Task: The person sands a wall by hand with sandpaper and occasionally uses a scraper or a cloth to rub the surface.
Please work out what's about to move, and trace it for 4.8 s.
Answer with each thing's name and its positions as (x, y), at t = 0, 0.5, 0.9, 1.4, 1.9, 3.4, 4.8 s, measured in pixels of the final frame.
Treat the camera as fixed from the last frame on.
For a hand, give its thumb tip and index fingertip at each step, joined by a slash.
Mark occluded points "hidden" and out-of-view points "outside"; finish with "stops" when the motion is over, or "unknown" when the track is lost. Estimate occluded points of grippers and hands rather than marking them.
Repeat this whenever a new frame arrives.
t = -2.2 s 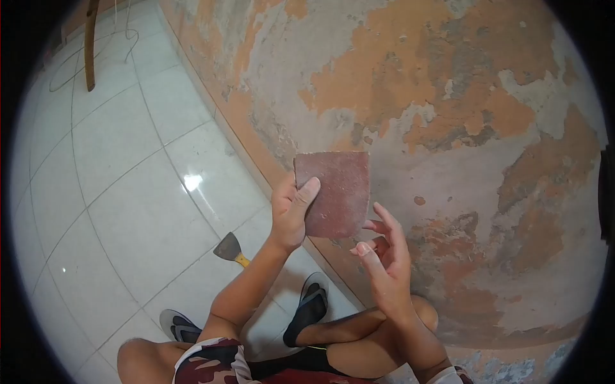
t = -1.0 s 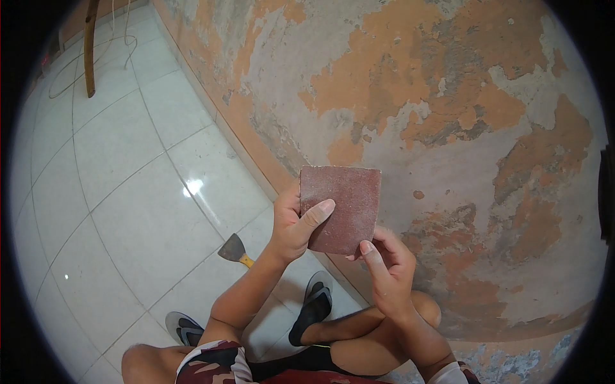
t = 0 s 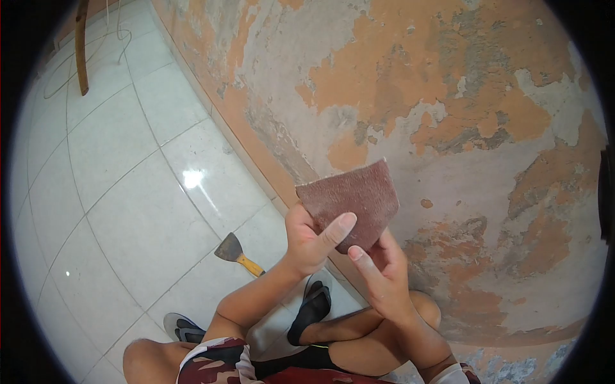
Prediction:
folded reddish-brown sandpaper: (350, 202) (326, 223) (348, 220) (340, 226) (252, 143) (270, 143) (253, 110)
left hand: (350, 218)/(348, 191) (327, 258)/(335, 183) (331, 230)/(356, 211) (327, 231)/(345, 208) (263, 152)/(265, 144) (310, 169)/(306, 144) (264, 121)/(267, 124)
right hand: (349, 252)/(358, 212) (368, 249)/(363, 226) (367, 243)/(385, 195) (395, 215)/(358, 195) (369, 223)/(349, 198) (275, 255)/(264, 231) (301, 347)/(271, 312)

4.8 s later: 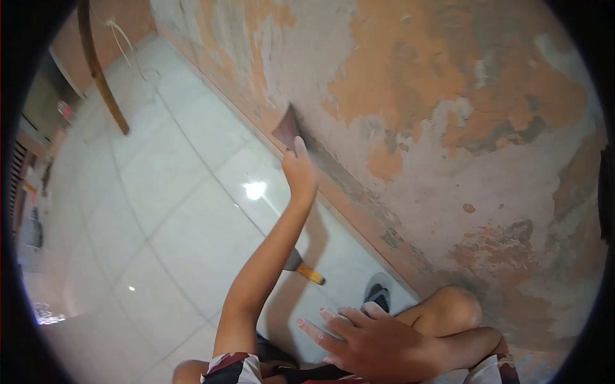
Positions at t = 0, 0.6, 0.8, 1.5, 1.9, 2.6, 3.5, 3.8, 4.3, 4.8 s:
folded reddish-brown sandpaper: (288, 130) (323, 146) (304, 134) (289, 125) (306, 141) (351, 178) (309, 132) (360, 188) (366, 187) (339, 157)
left hand: (301, 139)/(305, 140) (332, 150)/(338, 170) (316, 138)/(324, 153) (305, 131)/(313, 139) (321, 149)/(329, 158) (358, 189)/(350, 179) (324, 141)/(336, 151) (374, 197)/(365, 180) (374, 202)/(363, 185) (350, 175)/(355, 178)
right hand: (339, 356)/(313, 324) (347, 370)/(324, 336) (346, 366)/(324, 336) (344, 374)/(318, 343) (341, 370)/(315, 341) (343, 354)/(316, 329) (349, 372)/(329, 339) (358, 371)/(337, 338) stops

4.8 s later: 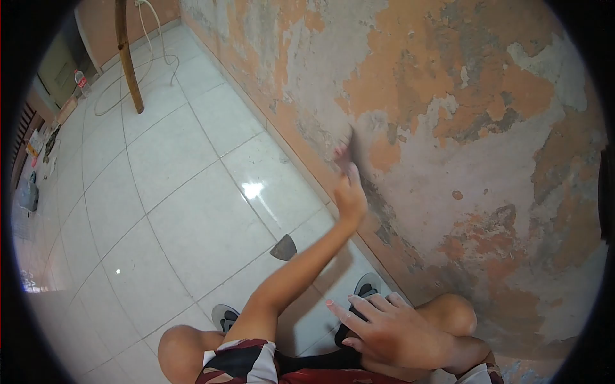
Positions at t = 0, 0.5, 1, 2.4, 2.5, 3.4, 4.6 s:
folded reddish-brown sandpaper: (344, 151) (328, 127) (354, 159) (333, 134) (323, 125) (357, 167) (358, 165)
left hand: (353, 167)/(356, 172) (342, 140)/(347, 144) (360, 175)/(357, 169) (344, 146)/(341, 143) (338, 141)/(337, 135) (367, 181)/(363, 172) (367, 179)/(350, 162)
right hand: (349, 345)/(333, 306) (348, 342)/(332, 303) (343, 345)/(321, 300) (335, 347)/(315, 307) (341, 346)/(325, 306) (342, 342)/(327, 302) (346, 346)/(329, 304)

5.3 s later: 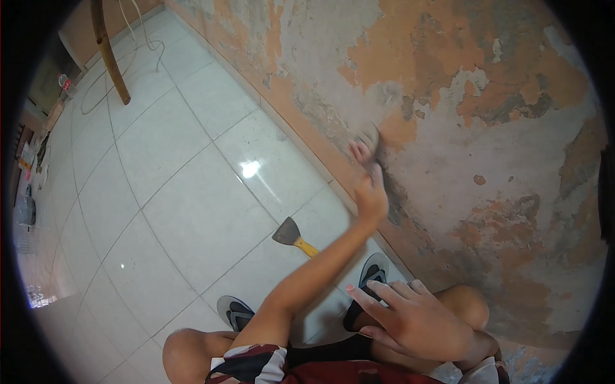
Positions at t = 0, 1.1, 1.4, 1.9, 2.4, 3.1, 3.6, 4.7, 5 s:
folded reddish-brown sandpaper: (368, 148) (295, 89) (379, 161) (331, 104) (308, 87) (327, 95) (395, 185) (335, 110) (371, 154)
left hand: (376, 168)/(368, 158) (309, 99)/(322, 108) (382, 173)/(364, 152) (342, 119)/(332, 111) (319, 97)/(332, 108) (339, 109)/(346, 113) (395, 202)/(386, 176) (347, 122)/(357, 136) (382, 170)/(364, 150)
right hand: (368, 332)/(356, 289) (364, 338)/(343, 295) (357, 336)/(338, 294) (366, 336)/(353, 291) (380, 321)/(370, 275) (364, 338)/(352, 289) (355, 338)/(340, 294) (368, 337)/(359, 295) (364, 345)/(342, 302)

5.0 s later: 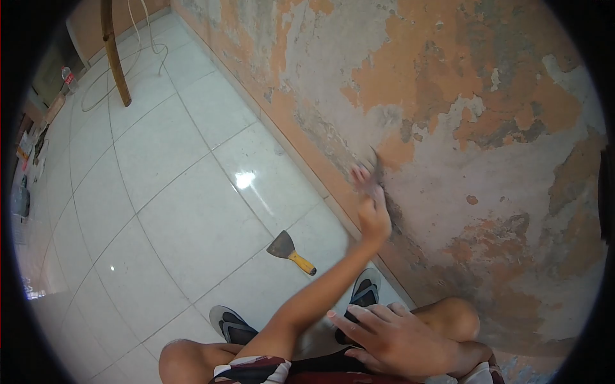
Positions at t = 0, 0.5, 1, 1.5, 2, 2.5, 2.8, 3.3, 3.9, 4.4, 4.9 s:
folded reddish-brown sandpaper: (368, 173) (372, 181) (338, 136) (317, 120) (369, 174) (356, 150) (355, 146) (373, 182) (375, 175) (363, 154) (338, 135)
left hand: (379, 189)/(361, 168) (372, 194)/(362, 177) (351, 150)/(338, 138) (335, 135)/(336, 137) (374, 190)/(365, 175) (364, 172)/(357, 159) (364, 163)/(352, 146) (374, 196)/(366, 185) (381, 191)/(368, 167) (370, 171)/(356, 151) (349, 147)/(349, 148)
right hand: (360, 355)/(340, 314) (360, 354)/(340, 313) (363, 353)/(348, 316) (368, 352)/(353, 313) (365, 349)/(346, 310) (359, 355)/(345, 314) (362, 353)/(342, 317) (357, 351)/(339, 315) (355, 350)/(335, 312) (351, 351)/(337, 316) (341, 348)/(327, 310)

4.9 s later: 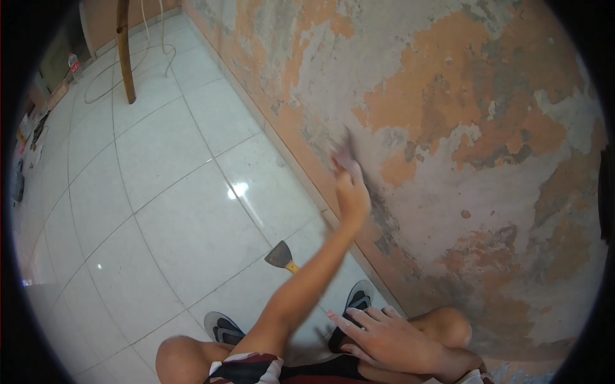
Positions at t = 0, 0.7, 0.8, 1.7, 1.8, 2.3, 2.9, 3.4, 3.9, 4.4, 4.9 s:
folded reddish-brown sandpaper: (344, 152) (320, 136) (351, 160) (365, 173) (362, 170) (350, 148) (354, 146) (354, 142) (343, 144) (340, 145) (347, 158)
left hand: (354, 163)/(352, 164) (343, 149)/(345, 152) (360, 171)/(348, 159) (369, 184)/(359, 168) (367, 181)/(363, 174) (360, 162)/(357, 160) (368, 175)/(364, 165) (364, 166)/(355, 153) (348, 167)/(334, 145) (339, 166)/(330, 140) (348, 179)/(339, 157)
right hand: (346, 350)/(333, 314) (339, 355)/(323, 316) (340, 345)/(326, 309) (338, 337)/(326, 301) (335, 339)/(321, 301) (329, 349)/(315, 313) (346, 354)/(330, 320) (345, 356)/(332, 324) (352, 355)/(338, 323) (356, 352)/(342, 321) (353, 350)/(340, 320)

